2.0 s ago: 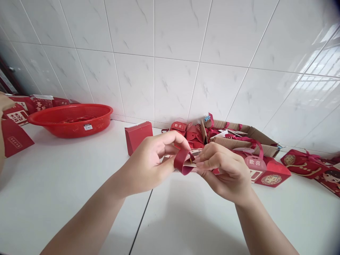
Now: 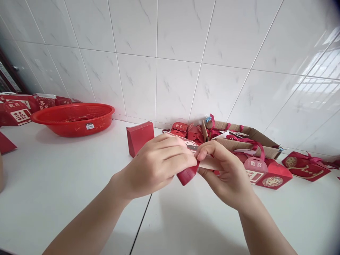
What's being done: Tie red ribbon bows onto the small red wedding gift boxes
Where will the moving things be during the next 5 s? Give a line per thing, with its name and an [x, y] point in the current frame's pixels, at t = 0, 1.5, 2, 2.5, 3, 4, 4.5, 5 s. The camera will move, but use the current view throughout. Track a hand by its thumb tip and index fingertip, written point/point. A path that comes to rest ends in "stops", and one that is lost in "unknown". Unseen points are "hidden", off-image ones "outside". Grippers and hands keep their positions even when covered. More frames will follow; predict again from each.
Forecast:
red gift box with cartoon couple print and loop handle: [193, 152] [196, 152] [204, 160] [206, 161] [200, 168] hidden hidden outside
plain red gift box: [140, 137] [140, 137] [140, 137] [140, 137] [140, 137] [140, 137] [130, 141] hidden
left hand: [186, 156]/[197, 169] [192, 160]/[200, 168] [193, 157]/[202, 165] [195, 158]/[203, 164] [193, 157]/[194, 156] [146, 128]/[132, 120] [141, 132]/[135, 128] [146, 132]/[140, 124]
right hand: [201, 166]/[200, 162] [199, 164]/[195, 155] [200, 162]/[201, 151] [202, 161]/[204, 156] [205, 161]/[204, 161] unknown

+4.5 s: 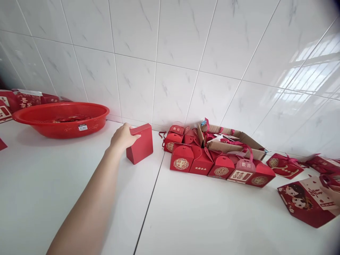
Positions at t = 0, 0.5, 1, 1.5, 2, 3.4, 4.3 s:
plain red gift box: [140, 145] [154, 155] [198, 167] [194, 172] [199, 179] [203, 182] [203, 181]
left hand: [141, 135]/[134, 130] [150, 135]/[144, 128] [189, 145]/[192, 129] [184, 155]/[185, 151] [195, 171]/[192, 165] stops

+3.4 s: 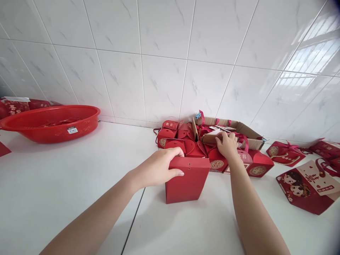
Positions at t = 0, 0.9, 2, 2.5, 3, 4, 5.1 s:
plain red gift box: [186, 180] [186, 179] [180, 183] [180, 180] stops
white wedding couple card: [217, 131] [221, 129] [193, 172] [185, 168] [185, 168] [184, 168] [184, 172]
left hand: [184, 171]/[181, 166] [182, 170]/[180, 164] [177, 165]/[183, 159] [177, 165]/[179, 161] [175, 168]/[182, 157] [177, 168]/[177, 147] [176, 166]/[169, 167]
right hand: [217, 138]/[218, 136] [224, 133]/[223, 134] [210, 186]/[205, 179] [199, 181]/[196, 180] [197, 169]/[191, 151] [195, 166]/[190, 148] [194, 163]/[188, 162]

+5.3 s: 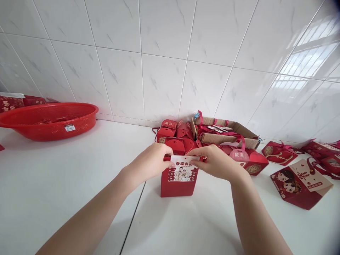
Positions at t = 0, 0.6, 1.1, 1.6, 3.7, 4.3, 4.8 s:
plain red gift box: [178, 177] [178, 177] [178, 177] [178, 177] [180, 176] [189, 173] [208, 163]
white wedding couple card: [183, 169] [180, 169] [179, 169] [179, 170] [180, 168] [188, 165] [210, 152]
red ribbon strap: hidden hidden hidden hidden [152, 139] [180, 120] [211, 160]
left hand: [175, 162]/[166, 166] [173, 163]/[172, 163] [170, 163]/[171, 163] [168, 164]/[165, 164] [150, 143]/[153, 137] [181, 113]/[176, 107] [216, 146]/[214, 145]
right hand: [194, 161]/[185, 159] [192, 162]/[190, 168] [184, 162]/[188, 166] [182, 164]/[191, 168] [184, 168]/[183, 164] [192, 164]/[191, 161] [212, 150]/[216, 143]

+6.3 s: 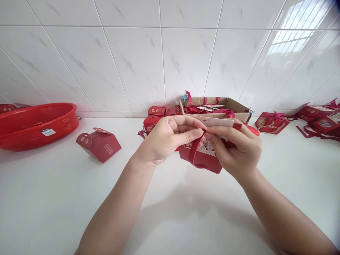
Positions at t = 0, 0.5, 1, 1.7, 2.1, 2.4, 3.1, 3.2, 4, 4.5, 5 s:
plain red gift box: [205, 149] [206, 150] [184, 157] [178, 159] [177, 158] [176, 159] [175, 161] [175, 161] [176, 161] [178, 159] [179, 161]
white wedding couple card: [208, 138] [211, 135] [188, 146] [181, 152] [181, 152] [180, 152] [177, 153] [177, 154] [177, 156] [179, 154] [179, 157]
red ribbon strap: [193, 152] [203, 145] [183, 154] [165, 148] [166, 150] [167, 151] [166, 152] [167, 153] [167, 154] [171, 149] [165, 149]
left hand: [207, 131]/[206, 130] [214, 126]/[211, 126] [190, 141]/[187, 142] [172, 136]/[168, 136] [173, 139]/[171, 138] [171, 140]/[172, 139] [173, 141]/[171, 140] [174, 141]/[172, 140] [174, 145]/[179, 149] [174, 142]/[180, 146] [181, 146]/[174, 131]
right hand: [210, 132]/[204, 135] [215, 129]/[210, 132] [192, 141]/[187, 143] [185, 149]/[194, 144] [182, 148]/[191, 144] [181, 148]/[188, 137] [184, 146]/[180, 142] [183, 146]/[180, 142] [182, 146]/[182, 142] [184, 146]/[182, 143] [179, 150]/[186, 147]

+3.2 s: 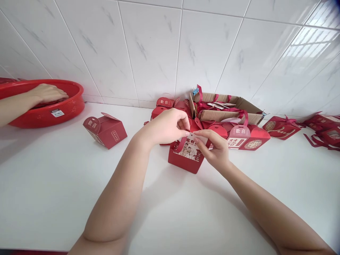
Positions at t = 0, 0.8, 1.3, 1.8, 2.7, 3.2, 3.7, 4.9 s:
plain red gift box: [187, 154] [188, 154] [191, 153] [192, 155] [206, 148] [219, 143] [210, 163] [213, 167]
white wedding couple card: [190, 147] [189, 149] [192, 147] [193, 151] [206, 145] [225, 134] [213, 156] [213, 170]
red ribbon strap: [181, 145] [181, 146] [184, 141] [179, 141] [197, 144] [216, 130] [195, 117] [217, 151]
left hand: [189, 134]/[187, 132] [189, 138]/[193, 143] [188, 135]/[193, 140] [195, 140]/[189, 123] [196, 149]/[184, 132] [194, 136]/[181, 143] unknown
right hand: [197, 140]/[194, 136] [195, 140]/[195, 136] [197, 140]/[196, 136] [194, 143]/[199, 141] [213, 143]/[218, 145] [241, 122]/[249, 124] [217, 142]/[228, 143] [236, 167]/[240, 179]

